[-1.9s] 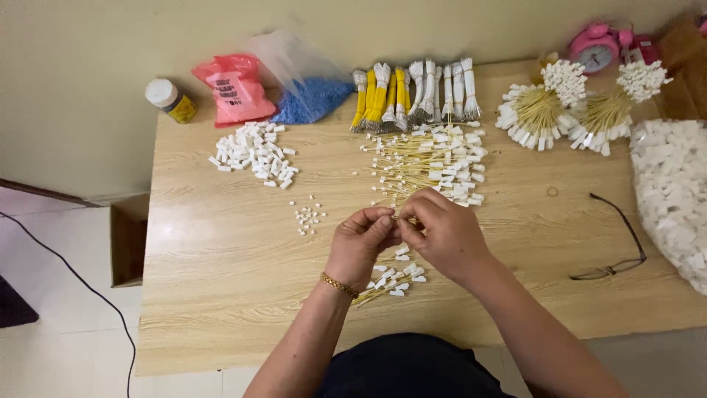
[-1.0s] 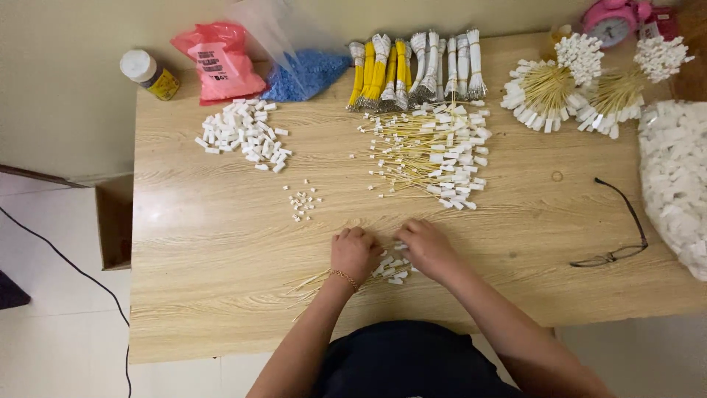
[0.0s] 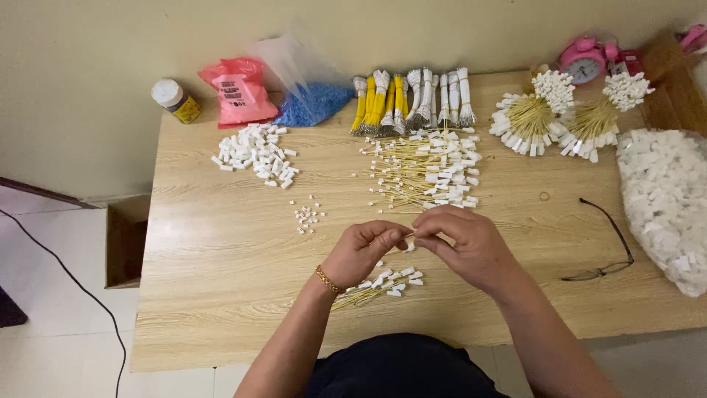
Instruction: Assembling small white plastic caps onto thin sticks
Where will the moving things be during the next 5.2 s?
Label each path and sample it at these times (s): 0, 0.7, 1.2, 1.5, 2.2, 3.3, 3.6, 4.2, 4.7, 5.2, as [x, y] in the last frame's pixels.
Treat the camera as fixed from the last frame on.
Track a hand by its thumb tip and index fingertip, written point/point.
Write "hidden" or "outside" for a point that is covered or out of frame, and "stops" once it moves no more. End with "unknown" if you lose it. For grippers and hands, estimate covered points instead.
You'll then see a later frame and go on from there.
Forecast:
thin yellow stick with white end: [407, 235] [428, 226] [421, 220] [432, 227] [445, 231] [442, 217] [443, 218] [441, 215] [433, 217] [434, 217]
left hand: [400, 232]/[412, 233] [390, 227]/[396, 215] [372, 232]/[374, 231] [390, 238]/[389, 234] [293, 209]/[288, 202] [387, 217]/[395, 210] [387, 220]/[393, 210] [387, 219]/[390, 216] [379, 208]/[384, 207] [382, 213]/[387, 210]
right hand: [416, 240]/[414, 237] [435, 232]/[431, 223] [454, 222]/[453, 200] [404, 230]/[398, 225] [399, 228]/[397, 229] [408, 221]/[408, 222] [409, 220]/[410, 224] [401, 218]/[402, 221] [400, 217]/[399, 218] [402, 214]/[406, 219]

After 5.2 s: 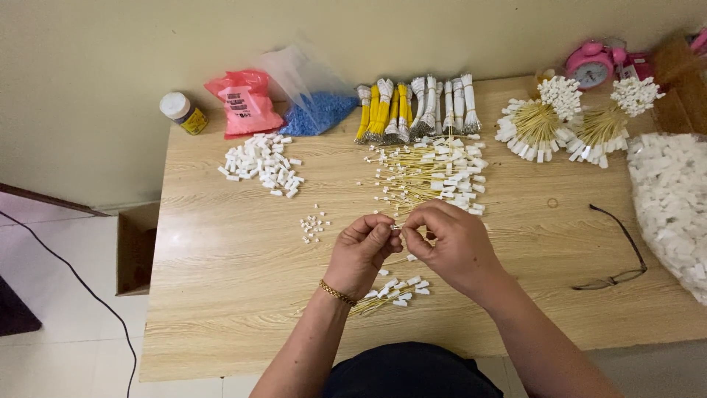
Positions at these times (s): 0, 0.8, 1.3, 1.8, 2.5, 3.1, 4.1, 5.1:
thin yellow stick with white end: hidden hidden [397, 235] [426, 232] [442, 238] [437, 231] [446, 230] [436, 228]
tiny white plastic cap: hidden hidden hidden hidden hidden [382, 221] [398, 234] [390, 229]
left hand: [386, 226]/[390, 222] [396, 262]/[389, 252] [394, 240]/[393, 237] [390, 244]/[390, 244] [333, 229]/[330, 222] [374, 221]/[377, 216] [390, 229]/[396, 226] [381, 217]/[387, 216]

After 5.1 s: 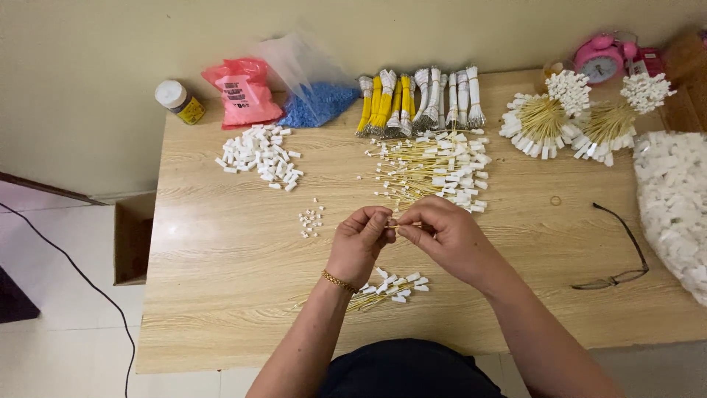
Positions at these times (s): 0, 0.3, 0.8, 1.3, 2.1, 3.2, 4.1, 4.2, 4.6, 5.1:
thin yellow stick with white end: [439, 226] [440, 228] [442, 221] [434, 221] [427, 216] hidden hidden hidden hidden hidden
thin yellow stick with white end: hidden hidden hidden hidden hidden [389, 234] [437, 220] [434, 221] [428, 218] [431, 228]
tiny white plastic cap: [392, 226] [394, 225] [396, 225] [390, 219] [386, 212] hidden hidden hidden hidden hidden
left hand: [383, 212]/[389, 212] [386, 216]/[392, 215] [387, 217]/[393, 216] [383, 214]/[389, 214] [381, 224]/[381, 212] [389, 237]/[394, 232] [325, 210]/[324, 204] [323, 210]/[321, 205] [334, 206]/[332, 202] [381, 224]/[379, 214]
right hand: [403, 226]/[400, 226] [404, 229]/[407, 231] [409, 226]/[410, 232] [402, 219]/[404, 224] [397, 215]/[399, 214] [423, 230]/[415, 223] [404, 222]/[404, 221] [403, 223]/[403, 223] [396, 218]/[394, 217] [400, 230]/[401, 227]

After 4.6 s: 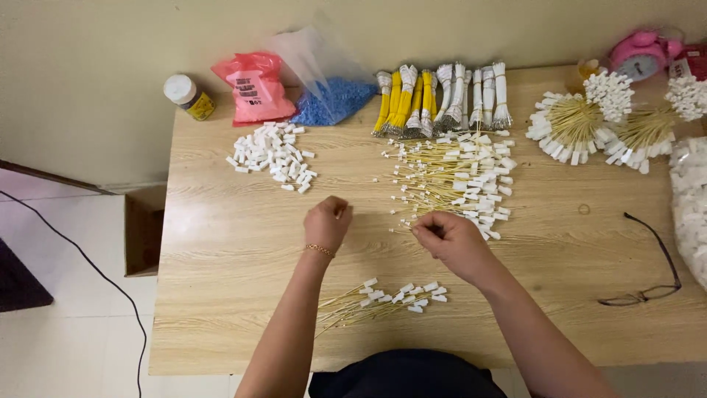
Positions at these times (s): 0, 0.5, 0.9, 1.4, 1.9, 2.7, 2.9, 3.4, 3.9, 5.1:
thin yellow stick with white end: [453, 231] [459, 246] [462, 257] [462, 255] [463, 250] [463, 245] [463, 240] [472, 237] [458, 242] hidden
tiny white plastic cap: hidden [404, 232] [411, 243] [408, 243] [413, 243] [417, 240] [416, 242] [420, 244] [414, 242] hidden
left hand: [350, 210]/[347, 206] [403, 237]/[401, 225] [406, 247]/[407, 235] [406, 248]/[407, 236] [413, 247]/[413, 236] [409, 240]/[412, 230] [408, 241]/[412, 230] [414, 243]/[416, 233] [411, 243]/[412, 234] [409, 250]/[407, 236]
right hand: [418, 230]/[416, 229] [428, 251]/[429, 248] [430, 259]/[430, 262] [430, 258]/[432, 263] [427, 252]/[428, 257] [434, 251]/[440, 250] [433, 249]/[437, 250] [433, 250]/[439, 255] [420, 246]/[425, 249] [431, 244]/[428, 234]

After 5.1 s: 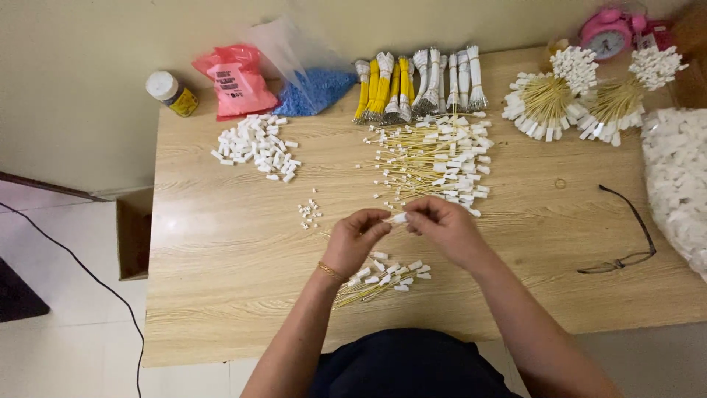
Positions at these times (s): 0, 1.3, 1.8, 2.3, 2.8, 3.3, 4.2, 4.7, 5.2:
thin yellow stick with white end: [381, 223] [435, 214] [445, 199] [448, 212] [447, 213] [445, 213] [445, 209] [444, 208] [440, 210]
left hand: [390, 228]/[389, 215] [316, 191]/[311, 189] [356, 178]/[355, 170] [387, 203]/[396, 195] [388, 206]/[397, 199] [390, 207]/[398, 201] [383, 203]/[390, 196] [386, 205]/[392, 199] [389, 206]/[391, 201]
right hand: [409, 219]/[407, 210] [401, 217]/[401, 216] [408, 205]/[411, 201] [415, 213]/[414, 216] [414, 213]/[415, 218] [411, 212]/[412, 218] [409, 219]/[411, 217] [414, 208]/[417, 215] [403, 206]/[408, 210]

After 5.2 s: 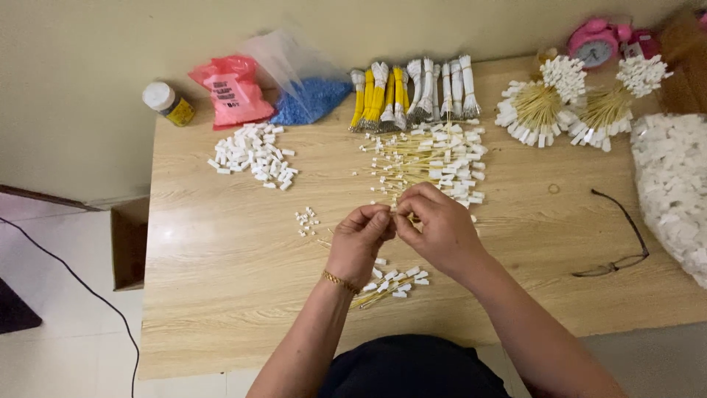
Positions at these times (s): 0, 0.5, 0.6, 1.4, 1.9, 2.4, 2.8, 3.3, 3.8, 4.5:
thin yellow stick with white end: hidden [351, 251] [353, 250] [414, 225] [425, 231] [430, 225] [429, 226] [443, 222] stops
left hand: [385, 214]/[387, 209] [367, 262]/[365, 259] [368, 262]/[365, 259] [378, 232]/[381, 232] [387, 242]/[385, 243] [317, 237]/[314, 233] [332, 229]/[328, 229] [380, 221]/[386, 214] [381, 223]/[387, 217] [387, 223]/[391, 218]
right hand: [399, 215]/[404, 218] [398, 217]/[399, 212] [395, 234]/[394, 224] [421, 226]/[419, 218] [393, 238]/[394, 241] [396, 230]/[396, 228] [396, 231]/[395, 228] [406, 233]/[409, 235] [410, 227]/[408, 234] [405, 224]/[406, 231]

